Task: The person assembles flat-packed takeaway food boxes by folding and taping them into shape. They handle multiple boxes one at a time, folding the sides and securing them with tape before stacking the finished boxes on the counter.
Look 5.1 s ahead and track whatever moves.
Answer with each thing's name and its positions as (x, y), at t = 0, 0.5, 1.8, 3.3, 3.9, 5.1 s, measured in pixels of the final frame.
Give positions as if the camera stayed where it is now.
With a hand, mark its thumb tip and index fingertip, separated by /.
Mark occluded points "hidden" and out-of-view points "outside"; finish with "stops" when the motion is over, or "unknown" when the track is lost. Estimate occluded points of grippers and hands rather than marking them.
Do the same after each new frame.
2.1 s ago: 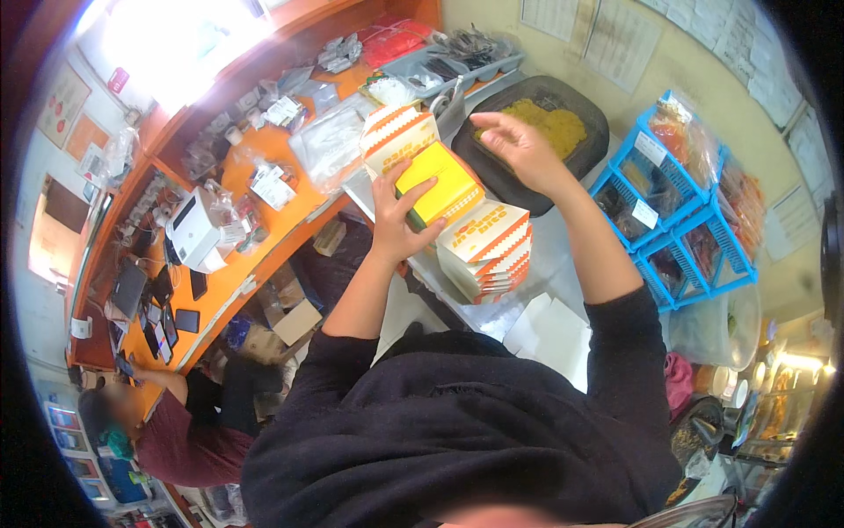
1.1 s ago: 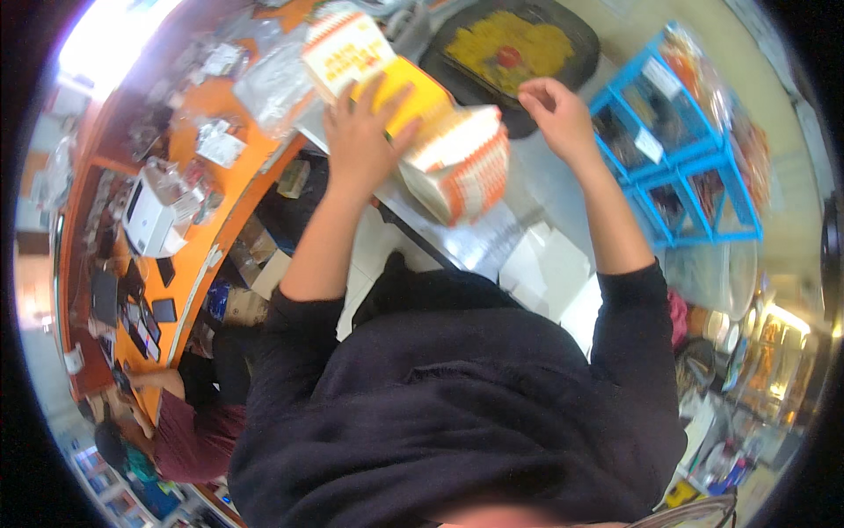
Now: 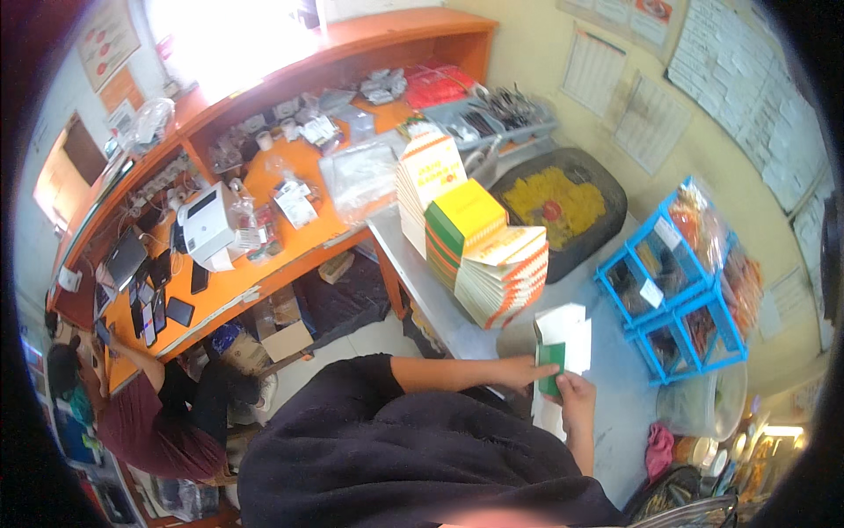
printed takeaway food box: (559, 363) (579, 349) (624, 417) (613, 427) (614, 418) (610, 381)
pile of flat white box blanks: (559, 370) (545, 408) stops
left hand: (556, 368)/(546, 380) (522, 343)/(543, 316) (615, 376)/(631, 349) (614, 391)/(618, 387) (605, 386)/(618, 382) (555, 388)/(564, 381)
right hand: (557, 376)/(552, 372) (561, 368)/(568, 346) (614, 406)/(611, 394) (608, 419)/(619, 421) (591, 416)/(604, 410) (589, 377)/(600, 370)

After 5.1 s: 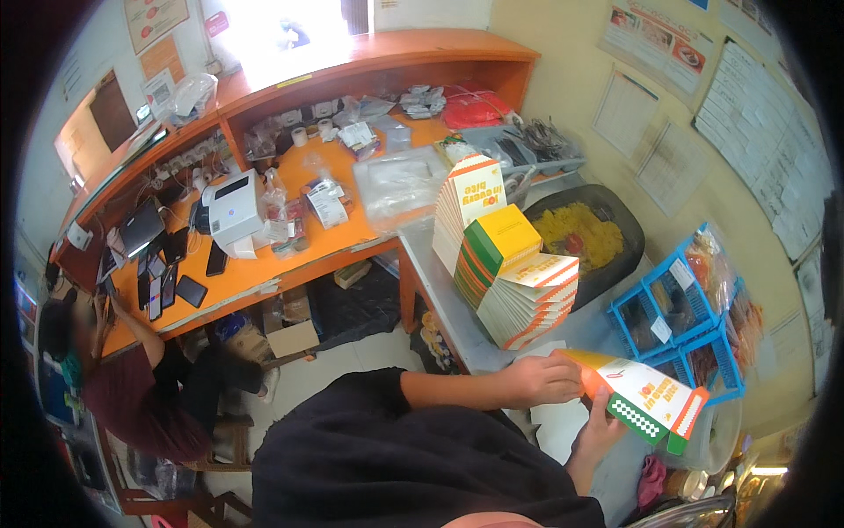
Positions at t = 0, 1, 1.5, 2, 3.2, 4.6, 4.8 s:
printed takeaway food box: (620, 392) (615, 418) (558, 393) (329, 376) (377, 417) (298, 270) (312, 242)
left hand: (569, 395)/(579, 387) (577, 392)/(590, 377) (521, 393)/(537, 364) (366, 390)/(370, 379) (433, 433)/(434, 415) (284, 275)/(286, 275) (316, 263)/(317, 261)
right hand: (600, 388)/(609, 384) (577, 392)/(583, 381) (582, 390)/(578, 381) (359, 420)/(360, 415) (405, 464)/(401, 428) (299, 287)/(300, 277) (319, 256)/(322, 246)

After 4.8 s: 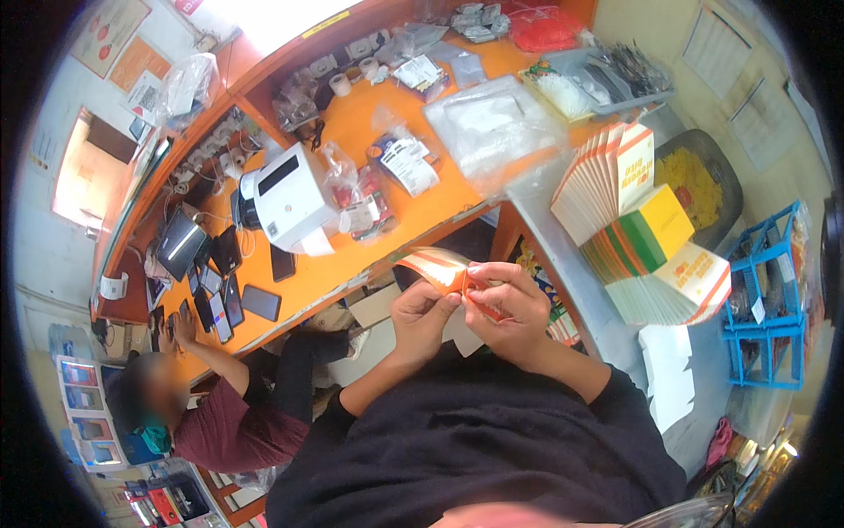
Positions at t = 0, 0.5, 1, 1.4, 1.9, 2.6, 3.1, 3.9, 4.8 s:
printed takeaway food box: (446, 277) (476, 218) (463, 161) (465, 148) (475, 165) (497, 171) (485, 175) (477, 164) (471, 143)
red food box in clear plastic bag with receipt: (359, 198) (359, 198) (359, 198) (366, 206) (370, 180) (293, 78) (291, 58) (294, 47) (296, 54)
left hand: (452, 298)/(453, 295) (489, 237)/(489, 225) (438, 174)/(441, 156) (350, 204)/(348, 183) (343, 153)/(338, 165) (248, 55)/(251, 62) (239, 42)/(245, 51) (246, 33)/(253, 41) (247, 50)/(255, 52)
right hand: (465, 301)/(473, 294) (496, 227)/(502, 213) (497, 157)/(492, 147) (499, 154)/(492, 141) (520, 159)/(518, 152) (548, 162)/(548, 149) (533, 166)/(534, 160) (522, 152)/(525, 148) (515, 141)/(515, 132)

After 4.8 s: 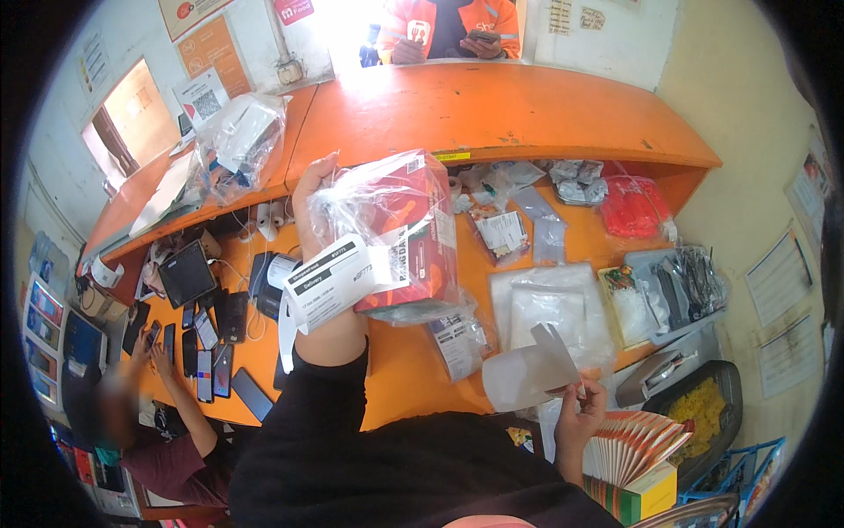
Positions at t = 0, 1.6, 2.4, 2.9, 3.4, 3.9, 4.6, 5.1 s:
printed takeaway food box: (531, 371) (533, 381) (524, 390) (523, 384) (533, 394) (531, 383) (524, 382) (522, 376)
red food box in clear plastic bag with receipt: (393, 235) (393, 354) (400, 335) (404, 333) (406, 339) (391, 325) (375, 265) (371, 148)
left hand: (325, 165)/(336, 171) (378, 189)/(340, 141) (409, 379)/(401, 351) (436, 346)/(424, 331) (413, 323)/(400, 318) (326, 261)/(351, 257) (304, 174)/(339, 166) (314, 79)/(330, 92)
right hand: (573, 387)/(578, 378) (579, 394)/(580, 380) (574, 399)/(578, 386) (576, 394)/(580, 381) (585, 405)/(594, 392) (583, 394)/(589, 379) (570, 388)/(574, 376) (565, 380)/(568, 370)

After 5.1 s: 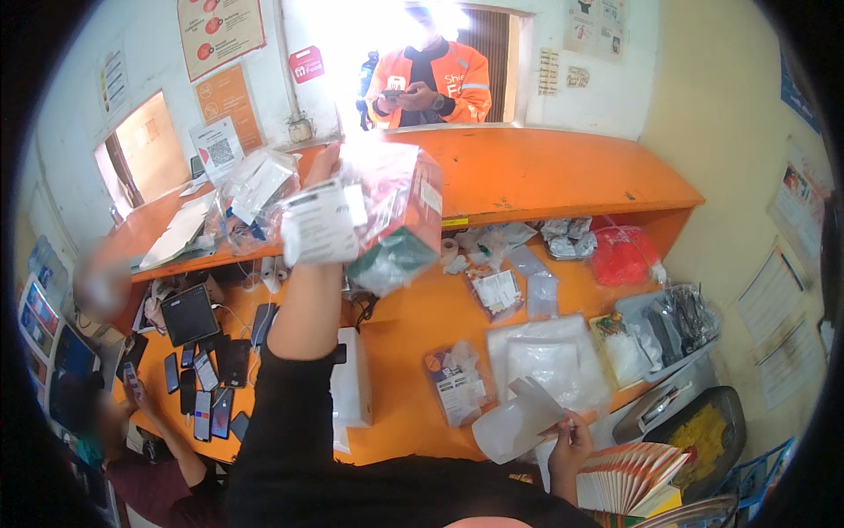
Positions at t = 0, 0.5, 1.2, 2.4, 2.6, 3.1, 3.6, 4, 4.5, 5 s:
printed takeaway food box: (520, 421) (513, 410) (499, 403) (486, 390) (457, 380) (469, 367) (487, 396) (462, 370) (399, 369) (386, 347)
red food box in clear plastic bag with receipt: (385, 215) (406, 191) (395, 186) (398, 196) (398, 196) (398, 196) (398, 196) (398, 196) (391, 186) (389, 134)
left hand: (335, 147)/(349, 161) (380, 149)/(382, 147) (377, 212)/(364, 190) (415, 292)/(369, 255) (477, 395)/(480, 362) (498, 414)/(494, 409) (504, 412)/(502, 408) (474, 397)/(474, 360) (392, 379)/(392, 368) (384, 375)/(385, 365)
right hand: (561, 422)/(564, 412) (557, 417)/(558, 408) (545, 408)/(547, 400) (551, 410)/(550, 401) (539, 396)/(538, 391) (516, 397)/(520, 389) (513, 416)/(513, 414) (476, 402)/(477, 395) (433, 206)/(429, 186) (410, 149)/(414, 136)

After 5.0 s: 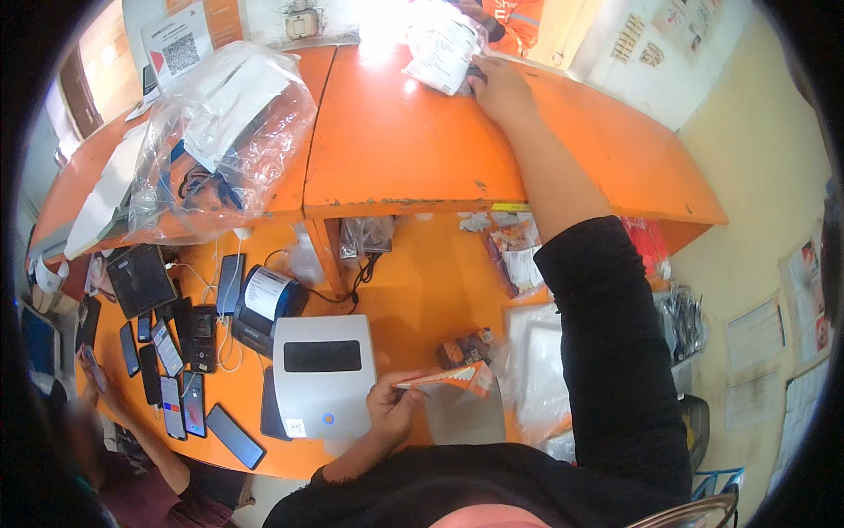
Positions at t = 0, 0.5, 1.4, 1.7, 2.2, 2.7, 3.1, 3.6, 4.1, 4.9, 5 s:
printed takeaway food box: (459, 396) (481, 428) outside outside (649, 515) stops
left hand: (417, 391)/(415, 374) (472, 396)/(459, 386) unknown
right hand: (470, 74)/(477, 58) (520, 447)/(525, 428) outside unknown

